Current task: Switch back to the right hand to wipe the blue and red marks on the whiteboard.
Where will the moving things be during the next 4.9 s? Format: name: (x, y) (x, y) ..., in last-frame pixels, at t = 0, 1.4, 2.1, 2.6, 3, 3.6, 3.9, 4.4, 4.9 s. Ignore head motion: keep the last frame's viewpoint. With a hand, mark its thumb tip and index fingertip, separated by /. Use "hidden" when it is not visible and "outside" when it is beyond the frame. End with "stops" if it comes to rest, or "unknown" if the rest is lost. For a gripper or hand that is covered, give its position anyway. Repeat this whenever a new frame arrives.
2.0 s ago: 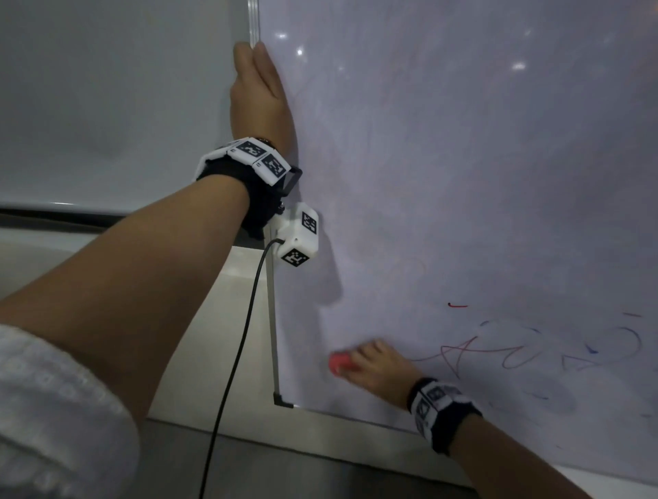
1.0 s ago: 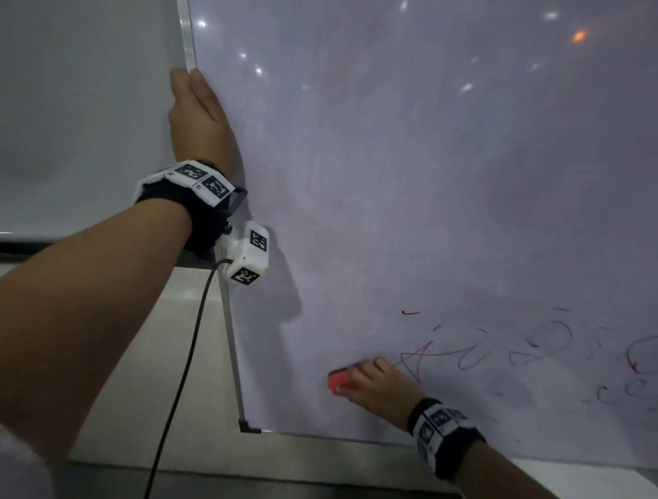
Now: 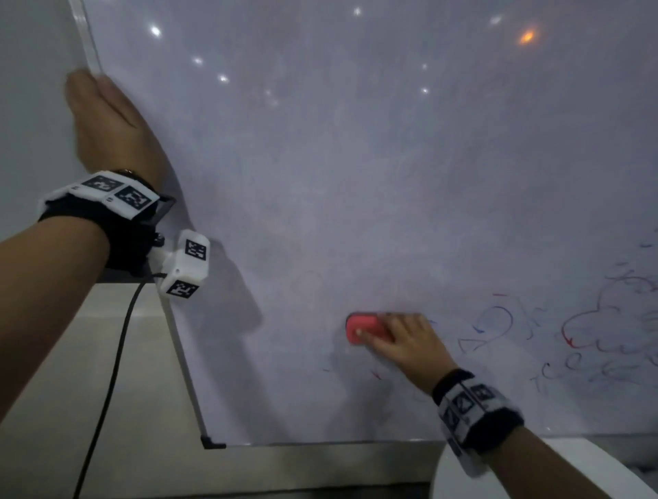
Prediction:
red whiteboard eraser: (368, 328) (381, 367) (454, 331) (404, 332) (417, 325) (413, 368) (388, 366) (436, 382) (542, 317)
left hand: (83, 67)/(107, 73) (310, 155)/(326, 106) (362, 156)/(384, 105) (364, 153)/(381, 106) (366, 154)/(383, 106) (365, 154)/(380, 106) (365, 156)/(382, 108) (366, 156)/(384, 108) (425, 180)/(453, 140)
right hand: (381, 338)/(360, 327) (394, 374)/(376, 371) (438, 325)/(448, 322) (391, 340)/(403, 326) (400, 326)/(415, 322) (392, 367)/(415, 366) (365, 362)/(390, 361) (429, 361)/(443, 374) (526, 317)/(535, 317)

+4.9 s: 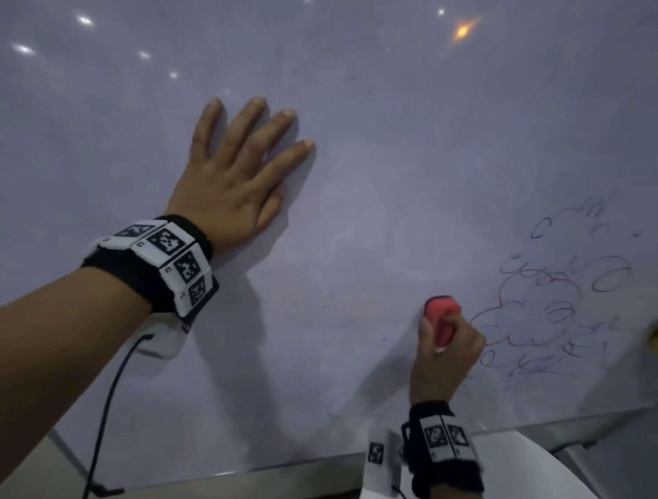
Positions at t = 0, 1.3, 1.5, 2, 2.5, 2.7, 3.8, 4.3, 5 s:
red whiteboard eraser: (442, 319) (466, 343) (391, 353) (401, 384) (368, 396) (332, 411) (371, 412) (333, 356) (400, 421)
left hand: (280, 176)/(302, 127) (305, 181)/(307, 129) (305, 180)/(307, 130) (302, 180)/(305, 130) (302, 183)/(307, 132) (298, 184)/(305, 133) (299, 182)/(306, 133) (297, 183)/(304, 135) (338, 217)/(354, 171)
right hand: (425, 320)/(438, 318) (448, 338)/(455, 345) (374, 364)/(387, 355) (395, 390)/(399, 390) (386, 408)/(368, 403) (349, 412)/(332, 410) (391, 418)/(364, 406) (355, 359)/(331, 344) (420, 425)/(399, 424)

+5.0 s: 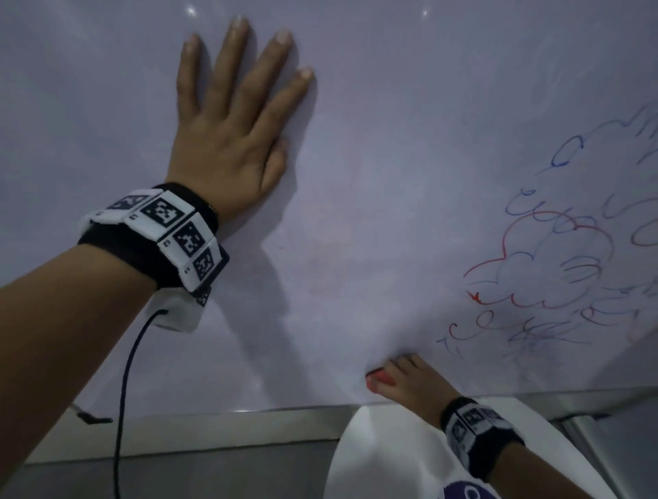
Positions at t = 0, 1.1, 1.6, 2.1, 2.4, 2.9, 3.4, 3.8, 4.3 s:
red whiteboard eraser: (380, 379) (325, 388) (620, 162) outside outside outside outside outside outside
left hand: (286, 128)/(302, 60) (303, 152)/(300, 85) (302, 159)/(305, 85) (313, 140)/(321, 70) (426, 15)/outside (434, 14)/outside (434, 16)/outside (437, 14)/outside (505, 62)/outside
right hand: (401, 383)/(379, 381) (331, 392)/(319, 392) (594, 163)/(646, 148) (657, 148)/outside outside outside outside outside outside

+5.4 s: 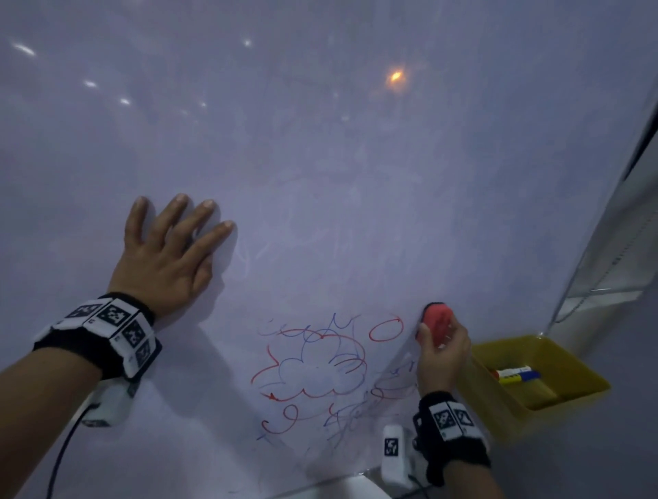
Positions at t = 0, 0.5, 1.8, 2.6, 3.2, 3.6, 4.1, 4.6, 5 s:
red whiteboard eraser: (436, 324) (420, 324) (368, 325) (327, 354) (349, 340) (271, 367) (343, 370) (346, 380) (378, 377)
left hand: (209, 247)/(224, 212) (208, 246)/(224, 210) (208, 246)/(225, 212) (207, 245)/(223, 211) (209, 246)/(226, 212) (209, 246)/(225, 211) (210, 248)/(225, 212) (209, 249)/(224, 211) (268, 276)/(289, 246)
right hand: (421, 325)/(444, 319) (403, 320)/(427, 316) (350, 329)/(376, 313) (315, 360)/(339, 346) (327, 344)/(350, 331) (263, 371)/(284, 354) (326, 370)/(350, 363) (330, 380)/(349, 375) (367, 373)/(384, 372)

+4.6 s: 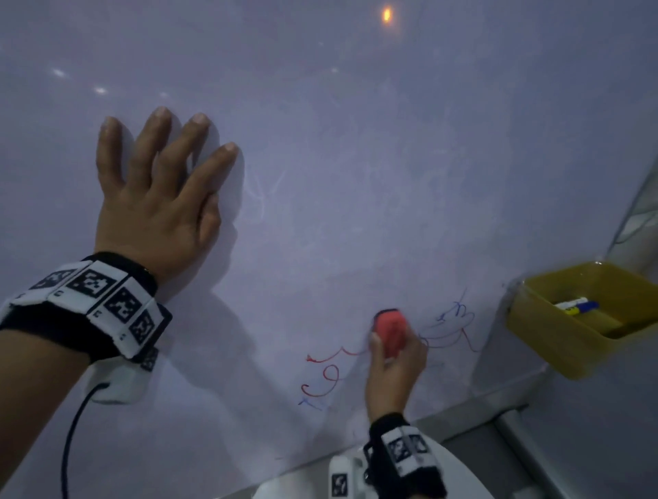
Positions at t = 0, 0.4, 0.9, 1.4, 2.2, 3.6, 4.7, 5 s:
red whiteboard eraser: (390, 332) (423, 326) (475, 317) (473, 331) (492, 350) (349, 348) (321, 400) (321, 430)
left hand: (213, 187)/(224, 132) (289, 218)/(311, 174) (288, 220)/(305, 173) (289, 220)/(307, 174) (288, 220)/(305, 174) (288, 215)/(305, 174) (235, 253)/(255, 210) (235, 252)/(253, 210)
right hand: (372, 334)/(391, 327) (410, 323)/(429, 321) (471, 308)/(484, 310) (467, 321)/(475, 327) (493, 342)/(487, 349) (339, 351)/(357, 338) (340, 408)/(310, 395) (338, 437)/(312, 432)

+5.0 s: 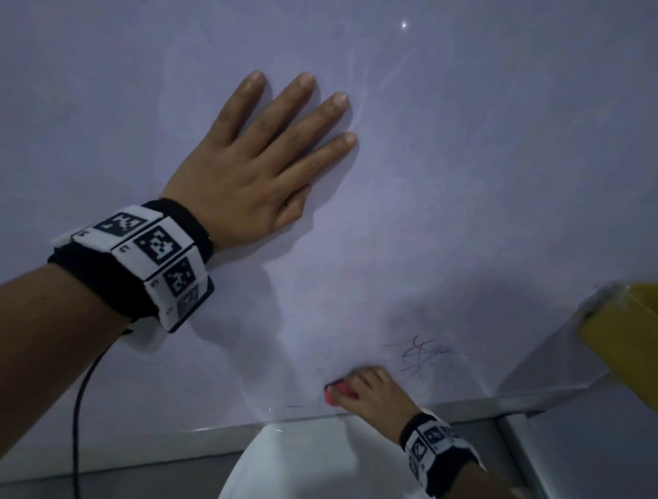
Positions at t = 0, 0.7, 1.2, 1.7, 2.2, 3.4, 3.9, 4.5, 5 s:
red whiteboard eraser: (341, 390) (288, 386) (307, 415) (323, 369) (321, 399) (439, 357) (471, 379) (470, 393) (443, 381)
left hand: (305, 167)/(343, 112) (305, 163)/(343, 112) (307, 162)/(345, 113) (305, 164)/(343, 113) (304, 163)/(341, 115) (332, 199)/(347, 134) unknown
right hand: (358, 401)/(332, 390) (305, 390)/(281, 389) (325, 429)/(313, 434) (342, 368)/(319, 371) (339, 405)/(321, 403) (433, 355)/(457, 362) (474, 367)/(482, 380) (472, 377)/(469, 387) (439, 381)/(449, 378)

